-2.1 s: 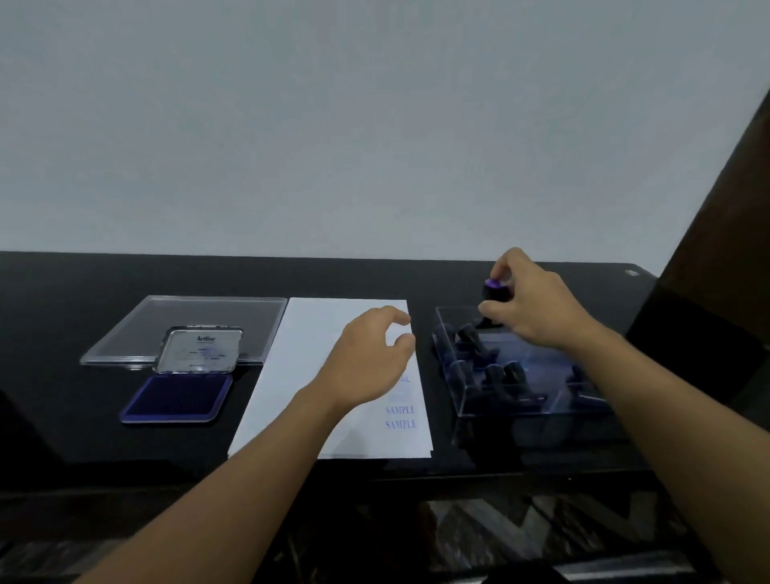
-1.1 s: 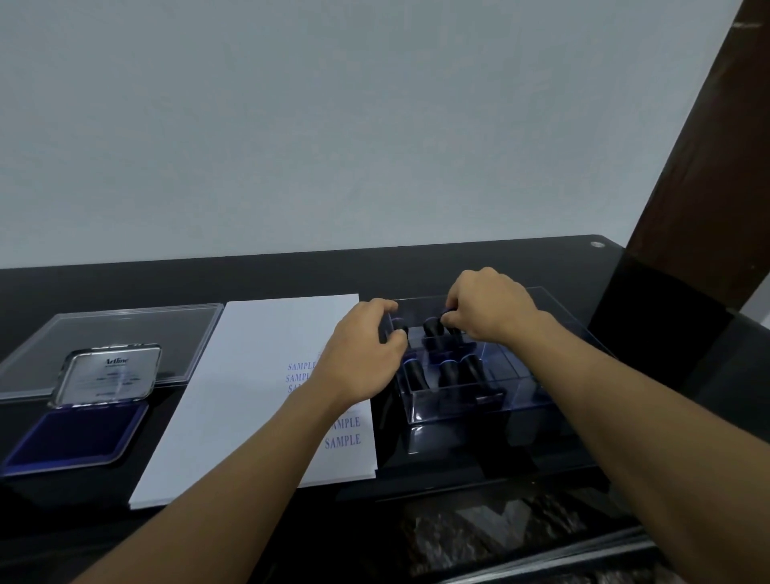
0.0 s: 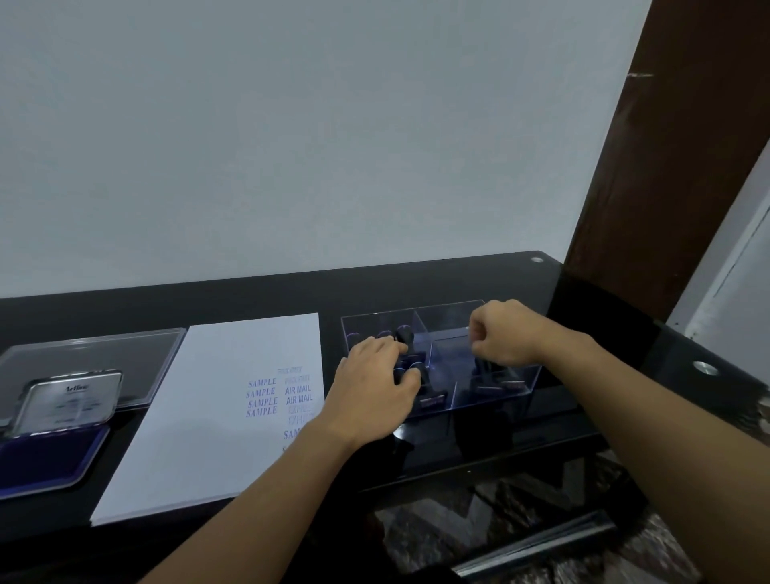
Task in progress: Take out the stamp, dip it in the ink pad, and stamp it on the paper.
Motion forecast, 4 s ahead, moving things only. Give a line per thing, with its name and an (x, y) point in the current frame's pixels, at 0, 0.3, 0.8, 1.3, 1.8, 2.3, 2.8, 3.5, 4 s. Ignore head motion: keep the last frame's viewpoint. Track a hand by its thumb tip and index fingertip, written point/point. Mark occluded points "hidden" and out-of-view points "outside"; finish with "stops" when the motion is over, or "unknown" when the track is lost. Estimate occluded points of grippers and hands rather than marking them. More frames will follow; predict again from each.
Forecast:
black FRAGILE stamp with blue top: (484, 376) (477, 374) (481, 368) (458, 327) (250, 344) (51, 404) (33, 440) (30, 442) (118, 387)
left hand: (416, 365)/(409, 345) (416, 364)/(410, 344) (415, 365)/(409, 345) (330, 350)/(332, 326) (90, 411)/(104, 390) outside outside outside outside
right hand: (476, 343)/(473, 343) (473, 363)/(460, 351) (475, 371)/(469, 363) (454, 317)/(459, 313) (244, 342)/(244, 340) (36, 419)/(37, 422) (22, 453)/(17, 450) (15, 455)/(14, 450) (112, 392)/(109, 394)

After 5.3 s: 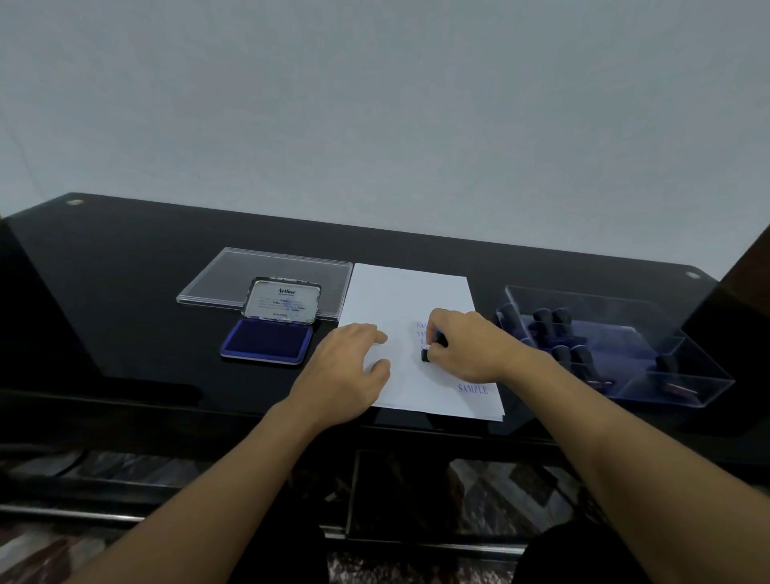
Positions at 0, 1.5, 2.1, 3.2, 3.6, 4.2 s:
black FRAGILE stamp with blue top: (436, 346) (410, 289) (271, 308) (278, 304) (383, 292) (449, 341)
left hand: (384, 355)/(386, 330) (323, 314)/(327, 294) (195, 352)/(197, 330) (196, 339)/(197, 317) (293, 303)/(300, 283) (392, 350)/(394, 325)
right hand: (428, 347)/(433, 346) (408, 284)/(409, 291) (269, 321)/(267, 319) (275, 312)/(274, 313) (381, 295)/(381, 295) (443, 339)/(445, 340)

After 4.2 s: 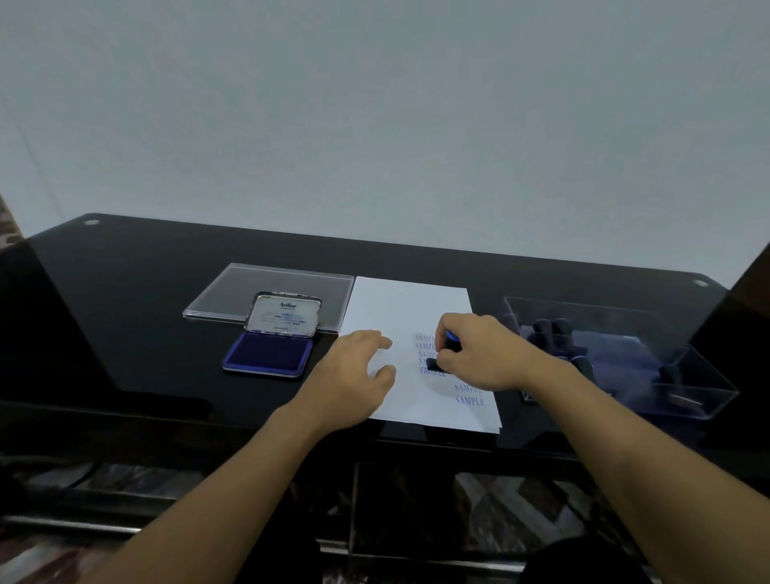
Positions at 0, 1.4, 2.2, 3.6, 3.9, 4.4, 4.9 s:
black FRAGILE stamp with blue top: (444, 353) (442, 349) (549, 305) (595, 346) stops
left hand: (389, 362)/(391, 338) (385, 367)/(390, 344) (449, 313)/(453, 293) (563, 315)/(559, 302) (626, 330)/(623, 317) (633, 352)/(627, 337) (634, 340)/(635, 331)
right hand: (439, 351)/(441, 352) (436, 347)/(439, 352) (532, 300)/(545, 293) (621, 310)/(624, 314) (677, 338)/(679, 348) (664, 373)/(668, 372) (670, 355)/(672, 356)

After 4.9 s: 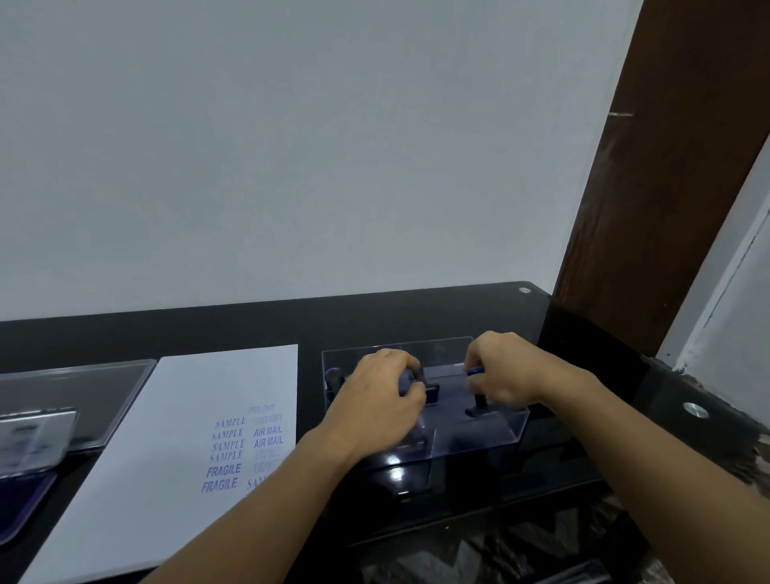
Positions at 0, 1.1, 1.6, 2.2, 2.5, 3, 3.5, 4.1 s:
black rubber stamp with dark blue top: (480, 395) outside outside outside outside (177, 427) (205, 469) (206, 483)
left hand: (422, 379)/(426, 367) outside outside outside outside (65, 472)/(82, 433) (116, 502)/(134, 463) (117, 508)/(135, 469)
right hand: (469, 380)/(475, 380) outside outside outside outside (167, 426)/(166, 431) (190, 475)/(197, 474) (197, 486)/(206, 485)

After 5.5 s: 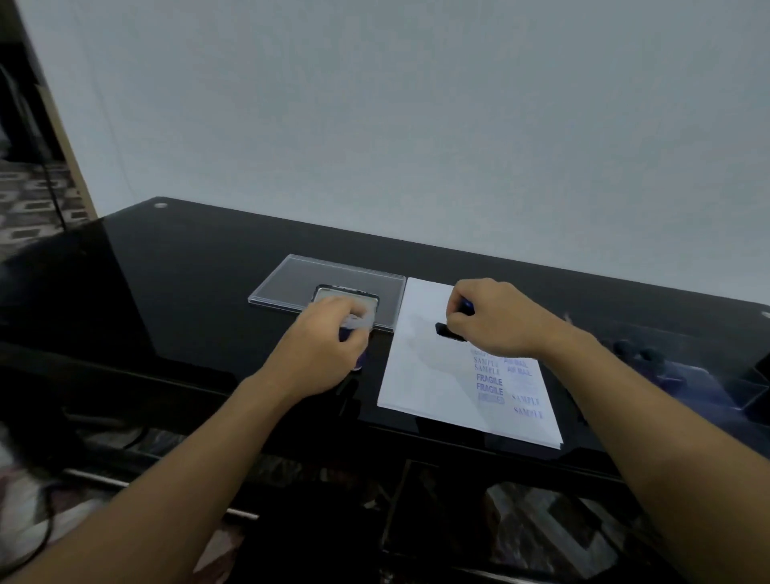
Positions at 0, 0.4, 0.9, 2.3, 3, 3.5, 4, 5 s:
black rubber stamp with dark blue top: (457, 320) (346, 315) (326, 326) (485, 343) (496, 392) (488, 397) (490, 399) (563, 350)
left hand: (362, 325)/(369, 314) (268, 348)/(266, 326) (266, 350)/(265, 328) (408, 342)/(410, 321) (425, 381)/(430, 355) (426, 384)/(430, 360) (425, 384)/(431, 361) (472, 342)/(478, 319)
right hand: (450, 315)/(454, 321) (338, 325)/(339, 323) (322, 335)/(323, 333) (481, 341)/(481, 344) (486, 394)/(493, 395) (482, 399)/(490, 399) (482, 398)/(489, 400) (551, 341)/(550, 341)

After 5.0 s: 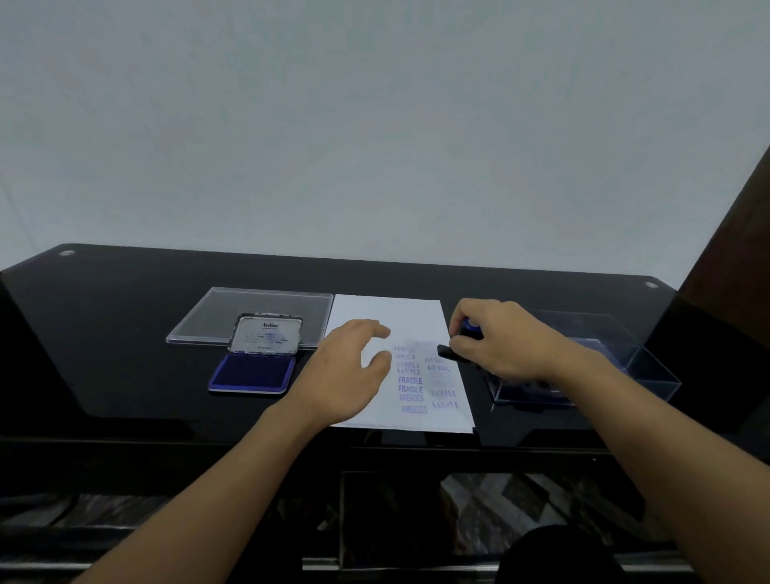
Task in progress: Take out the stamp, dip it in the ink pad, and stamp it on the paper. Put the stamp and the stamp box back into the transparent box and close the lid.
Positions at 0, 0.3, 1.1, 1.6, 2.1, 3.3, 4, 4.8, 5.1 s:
black rubber stamp with dark blue top: (462, 342) (551, 326) (599, 332) (585, 344) stops
Artline ink pad with hinged lid: (259, 355) (259, 355) (259, 355) (259, 355) (259, 355) (266, 353) (249, 371) (274, 349) (362, 330)
left hand: (384, 347)/(390, 325) (456, 331)/(459, 311) (532, 321)/(530, 306) (533, 321)/(530, 309) (518, 313)/(511, 295) (226, 328)/(226, 319) (202, 329)/(210, 331) (241, 356)/(247, 333) (332, 337)/(336, 317)
right hand: (453, 336)/(453, 336) (533, 323)/(543, 308) (587, 323)/(598, 314) (583, 327)/(585, 325) (584, 316)/(578, 309) (293, 331)/(296, 320) (299, 325)/(287, 334) (303, 345)/(304, 324) (395, 325)/(388, 310)

